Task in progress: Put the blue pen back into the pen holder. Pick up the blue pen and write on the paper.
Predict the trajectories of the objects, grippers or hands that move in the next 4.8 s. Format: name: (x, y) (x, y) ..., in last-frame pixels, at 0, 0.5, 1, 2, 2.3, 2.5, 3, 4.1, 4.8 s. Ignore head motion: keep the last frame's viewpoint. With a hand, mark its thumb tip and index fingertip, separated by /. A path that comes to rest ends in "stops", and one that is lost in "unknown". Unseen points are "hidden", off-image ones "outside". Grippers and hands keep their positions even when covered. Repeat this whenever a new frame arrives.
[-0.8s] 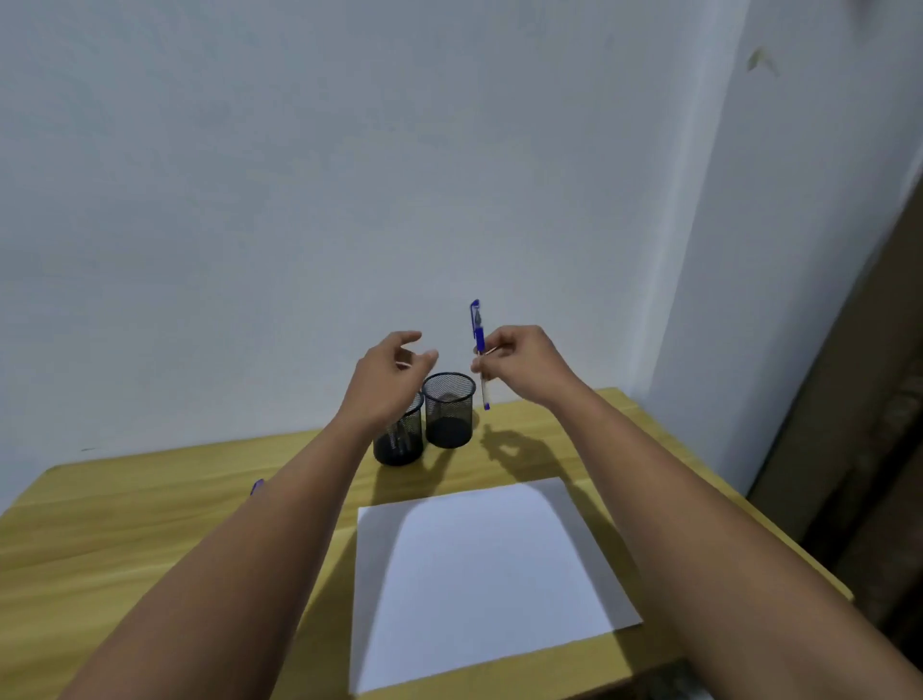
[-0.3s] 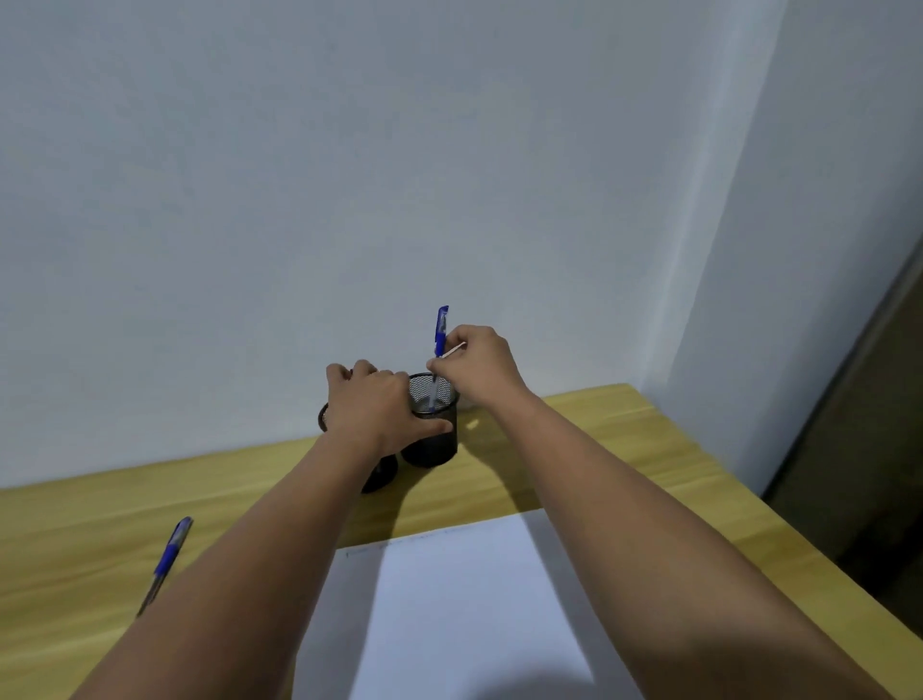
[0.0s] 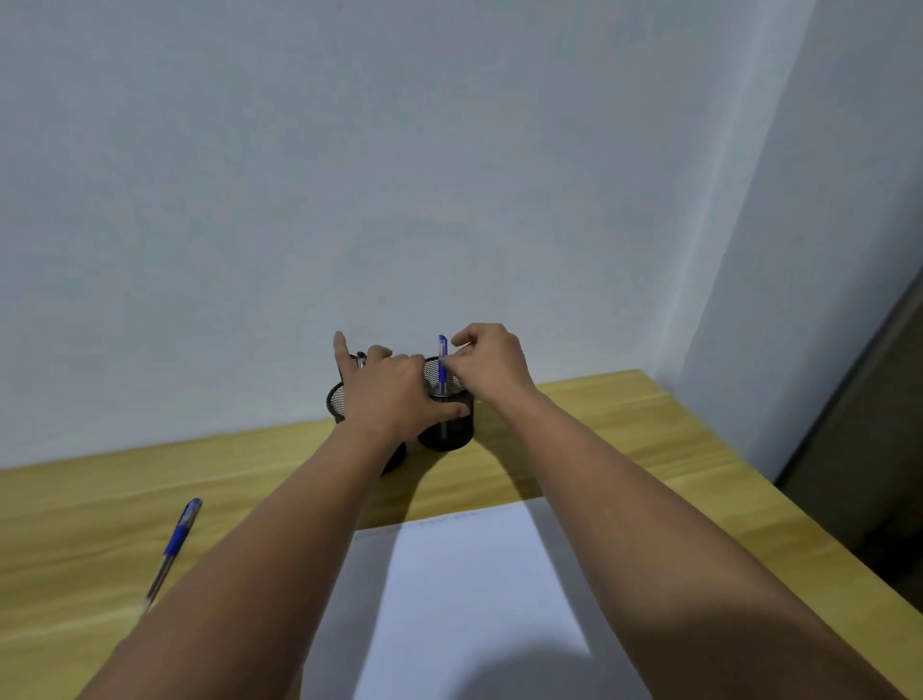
blue pen: (443, 384) (436, 394) (427, 406) stops
blue pen: (170, 556) (149, 581) (126, 606) (174, 630) (163, 655) (171, 607) (340, 428) (541, 491) (528, 500)
blue pen cap: (189, 515) hidden hidden hidden hidden hidden (310, 455) (229, 565) (229, 565)
left hand: (470, 404)/(420, 390) (298, 404)/(299, 394) (150, 555)/(183, 531) (157, 623)/(188, 598) (162, 626)/(168, 630) (166, 594)/(176, 590) (298, 468)/(307, 504) (344, 611)/(342, 541) (338, 611)/(332, 551)
right hand: (447, 363)/(451, 346) (377, 370)/(371, 375) (117, 608)/(175, 582) (257, 617)/(268, 581) (254, 600)/(264, 590) (271, 540)/(269, 542) (362, 380)/(338, 419) (486, 466)/(514, 510) (484, 488)/(508, 520)

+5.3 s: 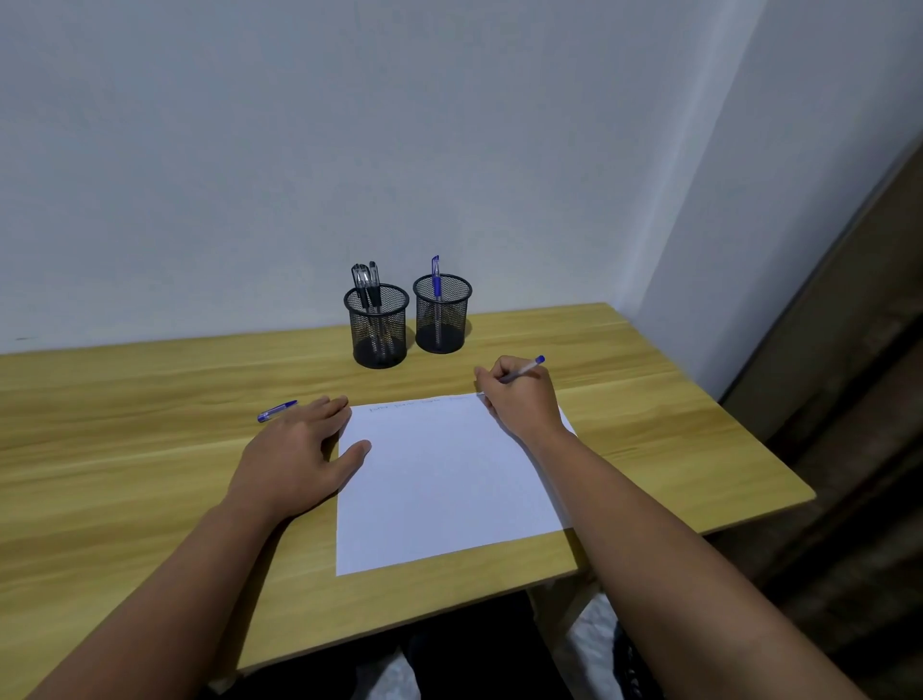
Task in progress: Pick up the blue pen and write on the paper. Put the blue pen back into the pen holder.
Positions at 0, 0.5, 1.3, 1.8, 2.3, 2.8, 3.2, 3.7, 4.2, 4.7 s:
blue pen: (512, 377) (513, 376) (517, 375) (520, 374) (559, 354) (521, 313) (399, 378) (390, 361) (427, 346) (478, 229)
blue pen cap: (277, 410) (277, 410) (277, 410) (277, 410) (277, 410) (280, 410) (295, 393) (325, 364) (380, 331) (489, 186)
left hand: (364, 446)/(353, 414) (364, 445)/(353, 416) (363, 446)/(354, 412) (363, 447)/(352, 410) (364, 449)/(352, 425) (271, 421)/(269, 411) (282, 402)/(291, 401) (318, 371)/(331, 369) (371, 327)/(379, 328) (456, 291)/(426, 267)
right hand: (477, 373)/(494, 399) (479, 377)/(497, 400) (489, 374)/(504, 399) (493, 373)/(513, 394) (523, 347)/(526, 367) (504, 296)/(498, 309) (395, 378)/(395, 382) (385, 357)/(385, 362) (428, 348)/(425, 347) (471, 245)/(481, 239)

